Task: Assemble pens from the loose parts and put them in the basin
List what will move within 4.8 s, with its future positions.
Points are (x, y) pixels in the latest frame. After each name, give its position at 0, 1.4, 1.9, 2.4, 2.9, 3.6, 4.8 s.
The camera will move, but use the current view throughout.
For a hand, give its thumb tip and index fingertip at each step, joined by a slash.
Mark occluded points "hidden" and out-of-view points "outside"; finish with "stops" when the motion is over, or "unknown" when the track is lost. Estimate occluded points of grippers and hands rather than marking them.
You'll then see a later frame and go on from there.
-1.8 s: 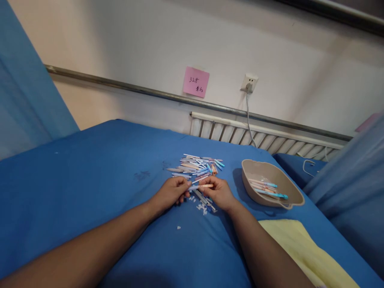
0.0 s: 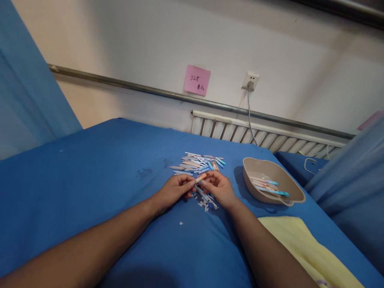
right hand: (202, 183)/(204, 180) (210, 182)/(213, 182) (212, 175)/(209, 177) (212, 175)/(213, 178) (213, 176)/(214, 179) (209, 178)/(204, 176) (216, 168)/(207, 174)

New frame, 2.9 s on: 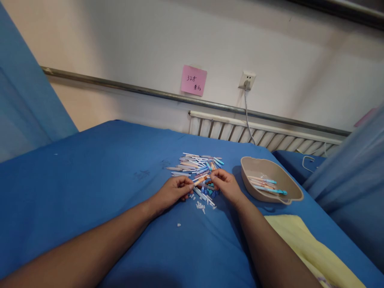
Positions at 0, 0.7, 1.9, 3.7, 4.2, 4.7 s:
orange patterned pen upper tube: (200, 182) (200, 185) (201, 181) (268, 171) (270, 173) (279, 177)
small blue pen end cap: hidden (206, 182) (209, 175) (282, 173) (281, 175) (289, 179)
left hand: (197, 187)/(195, 189) (197, 190)/(196, 191) (197, 189)/(195, 190) (262, 172)/(258, 171) (261, 174)/(260, 172) (221, 163)/(217, 166)
right hand: (211, 176)/(212, 179) (207, 178)/(202, 177) (213, 168)/(205, 174) unknown

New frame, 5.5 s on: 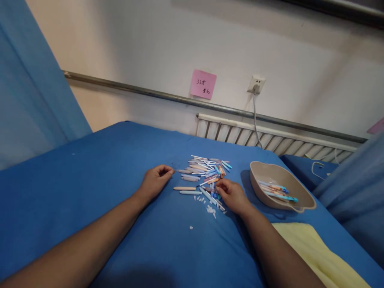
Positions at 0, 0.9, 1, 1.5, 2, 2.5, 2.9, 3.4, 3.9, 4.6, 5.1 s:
white pen refill: hidden (212, 182) (212, 177) (218, 178) (220, 180) (219, 182) (219, 182) (220, 181) (221, 178) (219, 179) (215, 181)
light blue pen barrel: (190, 193) (190, 193) (190, 193) (190, 193) (190, 193) (190, 193) (194, 196) (192, 183) (196, 186) (198, 192) (199, 192)
left hand: (175, 171)/(173, 173) (202, 181)/(203, 181) (201, 180)/(202, 179) (204, 180)/(205, 177) (186, 184)/(186, 185) (192, 194)/(194, 193) (194, 196)/(192, 198) (190, 185)/(189, 185) (197, 191)/(194, 191) (201, 195)/(196, 197) (200, 196)/(197, 197)
right hand: (218, 188)/(215, 187) (225, 172)/(224, 175) (225, 172)/(224, 173) (222, 174)/(222, 178) (225, 174)/(224, 180) (224, 174)/(222, 179) (223, 176)/(222, 175) (225, 174)/(224, 174) (228, 172)/(226, 174) (228, 172)/(226, 174) (226, 173)/(220, 173)

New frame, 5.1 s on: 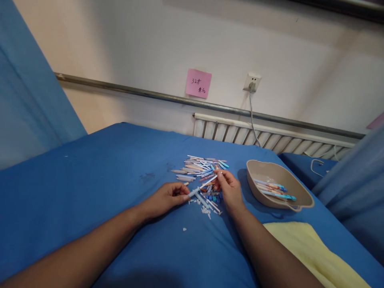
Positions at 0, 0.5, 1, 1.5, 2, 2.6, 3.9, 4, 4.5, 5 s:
white pen refill: (209, 182) (209, 182) (200, 189) (199, 190) (200, 190) (200, 192) (197, 194) (197, 195) (198, 199) (199, 196)
light blue pen barrel: (192, 194) (192, 195) (192, 195) (189, 199) (193, 196) (191, 199) (189, 199) (188, 200) (183, 202) (184, 198)
left hand: (193, 198)/(190, 199) (192, 198)/(190, 199) (192, 197)/(191, 197) (193, 198)/(195, 200) (193, 199)/(195, 198) (192, 204)/(194, 203) (194, 203)/(190, 207) (193, 204)/(190, 207) (189, 205)/(190, 209) (189, 202)/(190, 206)
right hand: (220, 173)/(214, 173) (221, 173)/(215, 172) (204, 186)/(198, 187) (203, 187)/(196, 186) (204, 186)/(202, 186) (196, 194)/(194, 196) (194, 196)/(192, 200) (193, 197)/(192, 200) (191, 200)/(193, 206) (193, 196)/(194, 203)

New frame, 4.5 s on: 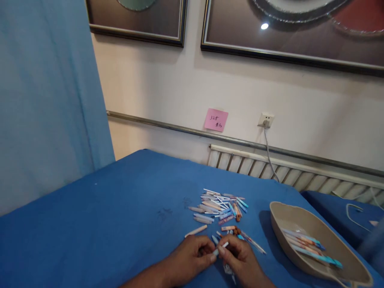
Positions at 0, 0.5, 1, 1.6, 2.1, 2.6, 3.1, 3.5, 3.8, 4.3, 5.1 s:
white pen refill: (224, 246) (225, 242) (228, 236) (234, 234) (233, 226) stops
light blue pen barrel: (215, 254) (215, 249) (217, 245) (212, 234) (211, 234) (212, 232) (213, 227) (213, 230) (213, 232) (213, 233) (215, 245)
white pen refill: hidden hidden hidden hidden hidden (226, 199) (237, 234) (245, 233) (244, 234) (241, 235) (238, 243)
left hand: (219, 257)/(218, 260) (218, 252)/(217, 257) (218, 253)/(217, 257) (215, 240)/(213, 242) (214, 240)/(213, 241) (215, 240)/(213, 241) (216, 233)/(218, 229) (216, 234)/(219, 230) (217, 236)/(219, 231) (217, 238)/(219, 233) (222, 250)/(227, 249)
right hand: (219, 249)/(220, 256) (221, 244)/(221, 252) (233, 228)/(228, 236) (240, 218)/(238, 220) (224, 205)/(224, 204) (227, 208)/(227, 208) (246, 238)/(242, 237) (253, 234)/(249, 234) (253, 233)/(249, 234) (251, 236)/(247, 236) (246, 243)/(239, 238)

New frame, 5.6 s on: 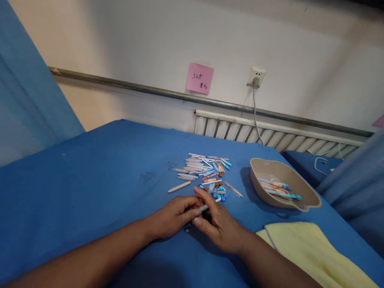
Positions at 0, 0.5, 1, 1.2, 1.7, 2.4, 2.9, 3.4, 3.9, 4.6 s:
light blue pen barrel: (200, 210) (198, 197) (191, 193) (190, 193) (191, 193) (191, 194) (191, 194) (191, 195) (197, 195) (200, 196)
white pen refill: (214, 202) (208, 188) (199, 175) (198, 175) (200, 176) (201, 177) (202, 176) (202, 178) (207, 186) (208, 195)
blue patterned pen upper tube: hidden hidden hidden hidden hidden hidden hidden hidden (224, 180) (215, 193)
left hand: (203, 212)/(205, 219) (201, 200)/(201, 207) (195, 189)/(196, 194) (195, 189)/(197, 193) (196, 190)/(196, 196) (197, 190)/(197, 196) (197, 190)/(197, 197) (198, 191)/(197, 196) (201, 199)/(200, 199) (199, 200)/(199, 201)
right hand: (197, 223)/(196, 190) (220, 193)/(222, 173) (231, 180)/(230, 179) (230, 181)/(228, 180) (229, 182)/(228, 182) (223, 189)/(218, 186) (216, 198)/(205, 188) (215, 195)/(208, 189) (227, 177)/(226, 176) (211, 194)/(212, 192)

